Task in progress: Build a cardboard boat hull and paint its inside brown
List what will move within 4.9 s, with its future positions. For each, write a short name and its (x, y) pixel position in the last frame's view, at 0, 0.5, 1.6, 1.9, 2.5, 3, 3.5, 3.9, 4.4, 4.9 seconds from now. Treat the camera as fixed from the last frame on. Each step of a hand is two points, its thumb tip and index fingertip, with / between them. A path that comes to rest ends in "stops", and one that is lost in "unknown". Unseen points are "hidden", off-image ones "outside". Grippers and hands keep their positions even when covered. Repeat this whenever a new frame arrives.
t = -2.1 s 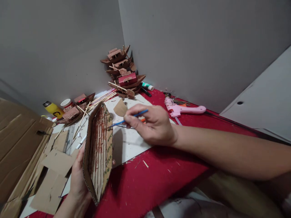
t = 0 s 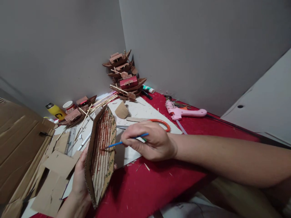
cardboard boat hull: (100, 156) (100, 155) (98, 150) (98, 150) (78, 139) (80, 139) (89, 141) (94, 144) (97, 147) (99, 149)
blue paintbrush: (124, 142) (126, 129) (122, 149) (121, 153) (102, 106) (109, 103) (114, 119) (114, 135) (118, 131) (118, 137)
left hand: (96, 147)/(103, 139) (96, 148)/(100, 139) (90, 145)/(97, 140) (89, 145)/(96, 141) (69, 140)/(77, 129) (71, 141)/(79, 130) (80, 141)/(91, 133) (85, 143)/(95, 135) (88, 144)/(98, 137) (91, 144)/(96, 136)
right hand: (127, 137)/(125, 139) (130, 128)/(127, 129) (126, 147)/(124, 151) (124, 144)/(123, 148) (100, 108)/(103, 111) (110, 97)/(110, 100) (120, 110)/(121, 114) (117, 127)/(120, 128) (119, 128)/(121, 129) (119, 133)/(121, 134)

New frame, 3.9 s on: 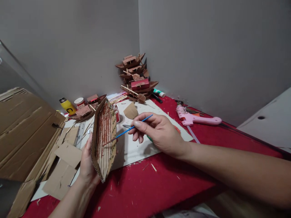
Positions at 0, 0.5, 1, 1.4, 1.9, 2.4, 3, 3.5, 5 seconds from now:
cardboard boat hull: (104, 138) (107, 141) (109, 143) (109, 143) (109, 143) (110, 143) (111, 143) (112, 144) (106, 139)
blue paintbrush: (128, 130) (132, 127) (132, 132) (133, 131) (133, 143) (133, 143) (132, 138) (130, 148) (135, 156)
left hand: (96, 135)/(106, 130) (100, 137)/(108, 132) (102, 138)/(107, 131) (103, 138)/(107, 130) (102, 138)/(106, 130) (103, 137)/(106, 129) (104, 138)/(107, 130) (105, 138)/(108, 130) (96, 137)/(103, 131)
right hand: (133, 122)/(134, 124) (134, 123)/(135, 125) (134, 128)/(135, 130) (135, 130)/(134, 132) (135, 137)/(136, 139) (134, 136)/(135, 139) (133, 139)/(133, 140) (131, 139)/(132, 142) (141, 156)/(133, 157)

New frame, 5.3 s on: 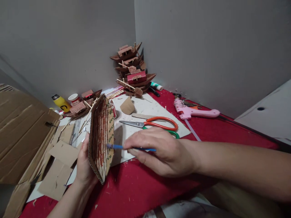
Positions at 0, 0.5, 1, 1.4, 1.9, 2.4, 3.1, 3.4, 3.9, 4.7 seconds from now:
cardboard boat hull: (101, 138) (99, 135) (100, 136) (93, 134) (82, 129) (83, 130) (97, 135) (102, 137) stops
blue paintbrush: (130, 148) (130, 158) (133, 154) (132, 125) (110, 99) (113, 96) (120, 140) (122, 147) (124, 146) (126, 146)
left hand: (91, 134)/(97, 129) (88, 133)/(95, 130) (89, 134)/(95, 130) (81, 133)/(89, 126) (71, 131)/(83, 123) (72, 130)/(82, 122) (86, 135)/(97, 127) (90, 134)/(98, 129) (91, 134)/(100, 131) (90, 135)/(96, 129)
right hand: (136, 155)/(127, 156) (134, 159)/(128, 160) (134, 152)/(130, 157) (133, 121)/(133, 125) (109, 97)/(109, 101) (115, 91)/(113, 94) (125, 128)/(128, 131) (124, 136)/(128, 139) (126, 138)/(128, 141) (130, 139)/(130, 142)

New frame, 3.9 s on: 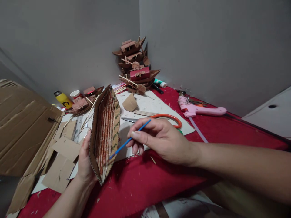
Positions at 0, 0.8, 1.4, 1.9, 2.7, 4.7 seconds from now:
cardboard boat hull: (105, 133) (103, 133) (102, 133) (103, 137) (107, 142) (108, 148)
blue paintbrush: (128, 142) (130, 141) (130, 140) (135, 119) (132, 137) (137, 101)
left hand: (93, 130)/(102, 127) (92, 131)/(99, 125) (92, 130)/(99, 123) (96, 133)/(99, 124) (104, 138)/(101, 127) (94, 141)/(100, 137)
right hand: (130, 133)/(131, 136) (134, 134)/(134, 138) (135, 130)/(135, 136) (139, 123)/(133, 122) (139, 145)/(127, 142) (139, 106)/(135, 101)

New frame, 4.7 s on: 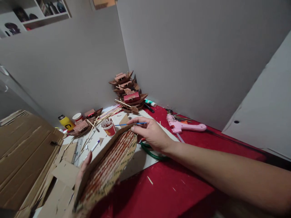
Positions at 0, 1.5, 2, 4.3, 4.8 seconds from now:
cardboard boat hull: (107, 170) (89, 159) (99, 157) (123, 107) (122, 107)
blue paintbrush: (129, 125) (125, 138) (126, 139) (145, 105) (144, 105)
long thin wooden stick: (90, 133) (90, 133) (90, 133) (90, 133) (81, 141)
right hand: (130, 129)/(127, 125) (124, 177)/(117, 136) (124, 170)/(118, 137) (136, 123)/(139, 104) (136, 123)/(137, 104)

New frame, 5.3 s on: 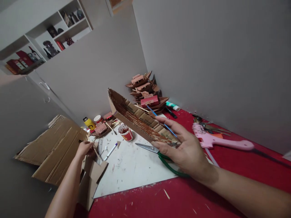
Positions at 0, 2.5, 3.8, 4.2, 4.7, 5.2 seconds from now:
cardboard boat hull: (141, 121) (141, 123) (121, 168) (138, 176) (143, 179) (143, 181)
blue paintbrush: (161, 121) (160, 121) (168, 153) (154, 153) (155, 151) (154, 141)
small model boat with pink-brown roof and oars: (101, 130) hidden (102, 142) stops
right hand: (152, 141)/(155, 118) (151, 139)/(154, 118) (169, 164)/(160, 150) (155, 155)/(147, 154) (145, 152)/(139, 152) (146, 145)/(144, 146)

